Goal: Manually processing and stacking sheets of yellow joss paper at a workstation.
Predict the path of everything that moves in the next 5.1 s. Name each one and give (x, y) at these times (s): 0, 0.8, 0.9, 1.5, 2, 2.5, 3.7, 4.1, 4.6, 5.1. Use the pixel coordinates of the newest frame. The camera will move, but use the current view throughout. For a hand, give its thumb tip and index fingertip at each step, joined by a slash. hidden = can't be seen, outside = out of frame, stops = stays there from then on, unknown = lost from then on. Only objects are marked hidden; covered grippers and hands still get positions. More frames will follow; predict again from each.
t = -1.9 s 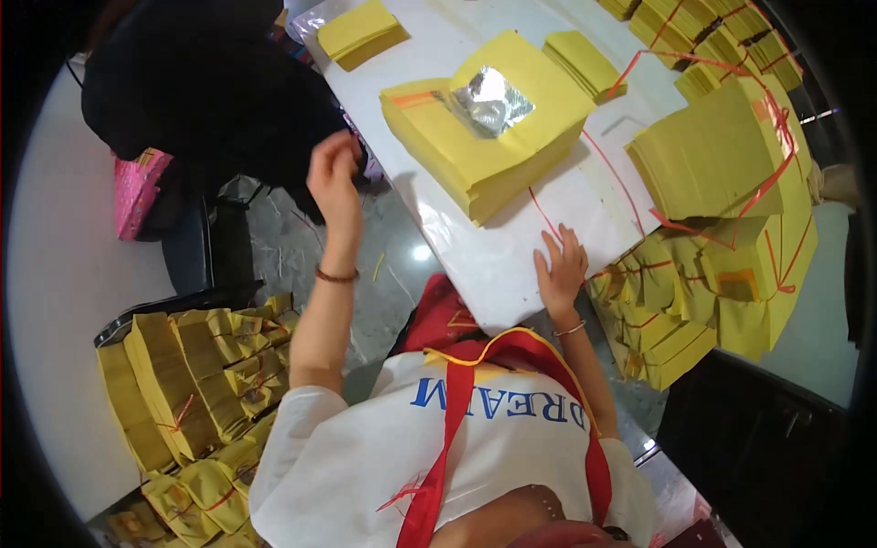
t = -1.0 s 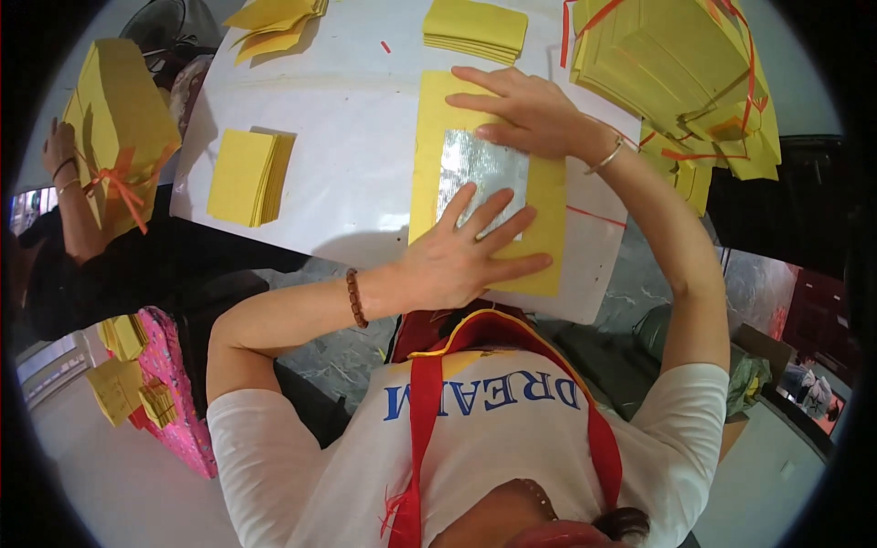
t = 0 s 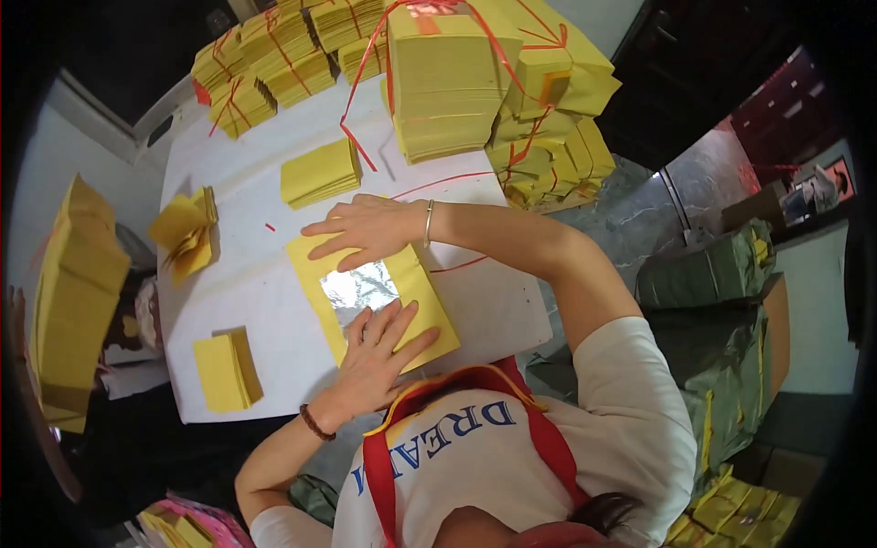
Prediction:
thick stack of yellow joss paper with silver foil: (370, 296) (381, 286) (378, 292) (353, 283) stops
left hand: (416, 369)/(432, 333) (317, 310)/(342, 294) (317, 311)/(341, 295) (295, 302)/(311, 276) (353, 358)/(349, 342) (342, 340)/(342, 334) (344, 317)/(343, 300) (345, 312)/(347, 296) (343, 318)/(340, 305) (354, 331)/(351, 316)
right hand: (344, 270)/(315, 257) (462, 239)/(440, 227) (446, 255)/(423, 242) (493, 259)/(467, 219) (438, 336)/(423, 295) (434, 328)/(427, 311) (440, 281)/(429, 269) (442, 292)/(415, 271) (443, 297)/(415, 282) (436, 317)/(408, 295)

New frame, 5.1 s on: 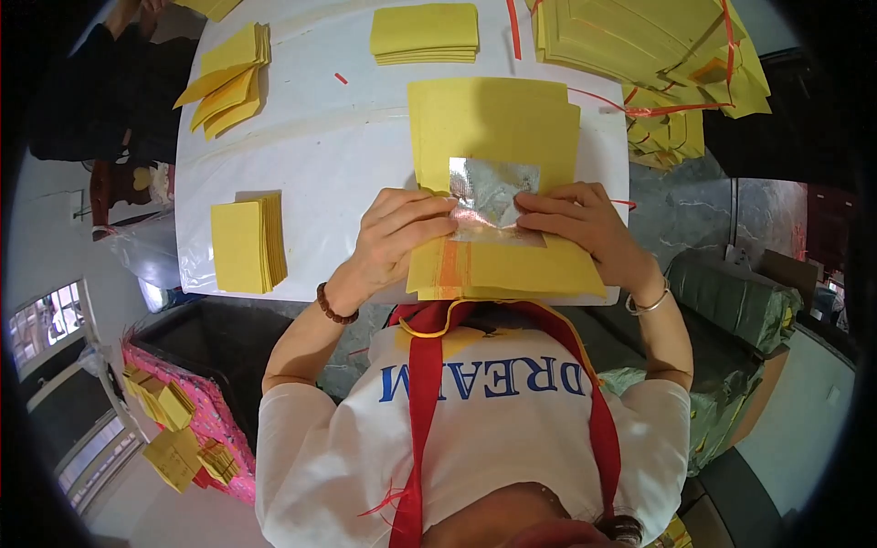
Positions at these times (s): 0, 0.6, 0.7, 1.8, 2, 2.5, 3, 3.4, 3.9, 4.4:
batch of yellow joss paper sheets: (496, 201) (505, 166) (500, 179) (498, 152) (497, 148) (497, 157) (496, 168) (492, 189) (494, 177) (500, 153)
left hand: (445, 242)/(449, 222) (440, 177)/(451, 168) (440, 203)/(445, 183) (451, 184)/(466, 166) (453, 185)/(467, 163) (451, 191)/(464, 167) (461, 215)/(467, 186) (453, 232)/(462, 203) (451, 224)/(459, 199) (452, 181)/(448, 183)
right hand: (548, 258)/(529, 222) (547, 215)/(538, 197) (554, 225)/(543, 201) (547, 191)/(535, 175) (547, 193)/(538, 175) (536, 215)/(518, 187) (546, 219)/(535, 194) (557, 227)/(548, 211) (553, 234)/(546, 209) (552, 199)/(558, 152)

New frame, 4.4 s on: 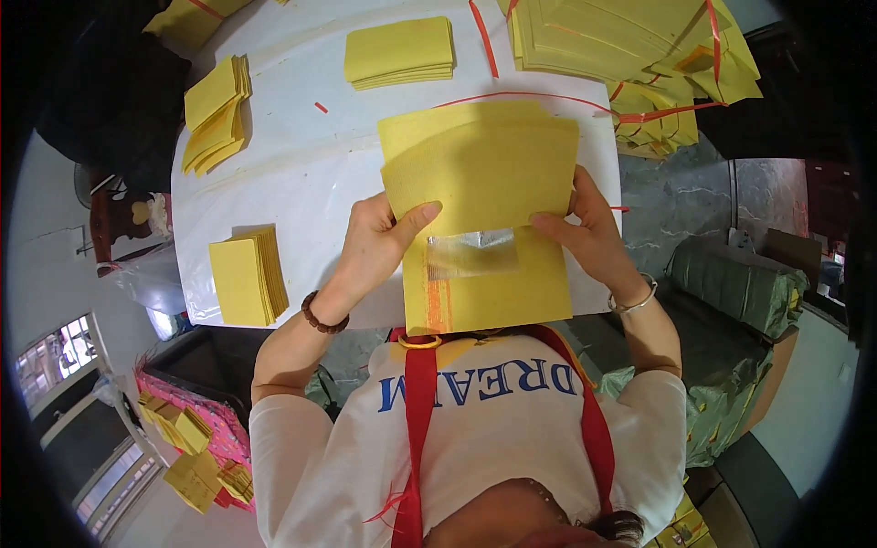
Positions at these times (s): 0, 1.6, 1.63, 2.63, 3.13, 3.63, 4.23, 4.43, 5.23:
batch of yellow joss paper sheets: (480, 175) (472, 166) (471, 166) (468, 168) (473, 168) (473, 164) (469, 160) (470, 153) (397, 37)
left hand: (434, 209)/(431, 209) (413, 189)/(376, 138) (422, 189)/(391, 137) (504, 223)/(523, 159) (495, 234)/(519, 185) (504, 238)/(548, 191) (470, 210)/(498, 170) (453, 198)/(486, 160) (395, 70)/(415, 45)
right hand: (536, 218)/(539, 166) (528, 204)/(526, 170) (527, 204)/(526, 170) (533, 194)/(550, 153) (526, 204)/(557, 141) (535, 222)/(563, 142) (559, 201)/(536, 172) (552, 199)/(540, 154) (529, 233)/(516, 190)

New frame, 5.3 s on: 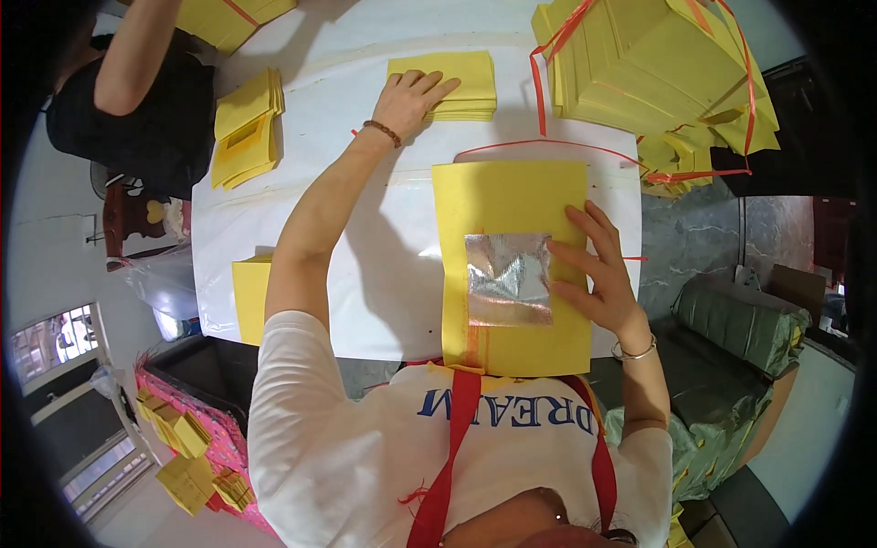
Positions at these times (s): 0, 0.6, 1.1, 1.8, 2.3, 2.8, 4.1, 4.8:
batch of yellow joss paper sheets: (441, 75) (444, 74) (445, 77) (442, 101) stops
batch of yellow joss paper sheets: hidden hidden hidden hidden hidden (511, 275) (515, 250) (513, 324)
left hand: (429, 105)/(453, 81) (437, 106)/(445, 85) (439, 119)/(447, 92) (428, 105)/(428, 73) (468, 365)/(485, 329) (466, 352)/(475, 338) (460, 338)/(473, 303) (466, 366)/(479, 352)

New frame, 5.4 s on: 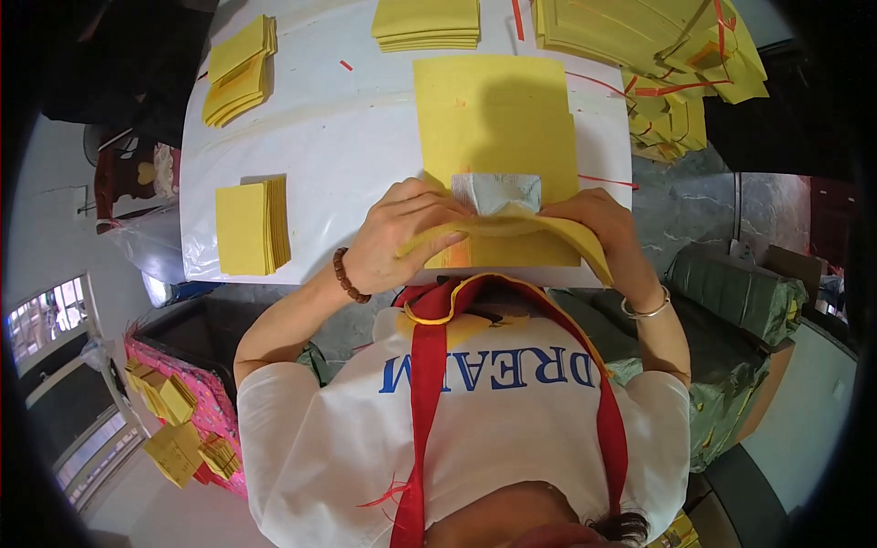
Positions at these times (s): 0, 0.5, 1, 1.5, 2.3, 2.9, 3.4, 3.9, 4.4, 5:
batch of yellow joss paper sheets: (500, 195) (505, 166) (504, 163) (504, 170) (503, 174) (499, 173) (496, 172) (498, 171) (499, 177) (501, 170)
left hand: (455, 242)/(461, 217) (458, 195)/(464, 177) (462, 187)/(466, 158) (453, 195)/(450, 161) (449, 185)/(447, 162) (447, 183)/(415, 134) (522, 215)/(546, 167) (516, 221)/(537, 167) (504, 215)/(530, 174) (489, 225)/(514, 187)
right hand: (556, 242)/(551, 215) (560, 211)/(564, 162) (551, 207)/(564, 127) (552, 220)/(543, 148) (559, 214)/(553, 193) (555, 207)/(548, 183) (553, 202)/(547, 181) (526, 274)/(523, 222) (528, 273)/(525, 224) (618, 217)/(603, 171)

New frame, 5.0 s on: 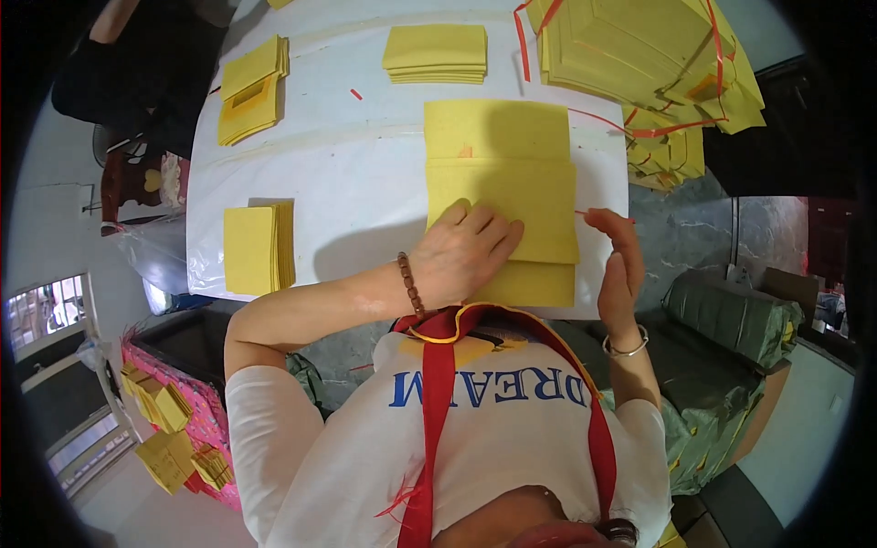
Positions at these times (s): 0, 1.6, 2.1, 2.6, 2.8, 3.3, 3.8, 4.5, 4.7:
batch of yellow joss paper sheets: (502, 211) (440, 44) stops
left hand: (489, 263)/(513, 227) (426, 83)/(441, 50) (425, 79)/(439, 40) (437, 76)/(452, 43) (435, 73)/(449, 45) (435, 66)/(445, 48) (434, 68)/(447, 52) (432, 64)/(444, 35) (415, 70)/(420, 56)

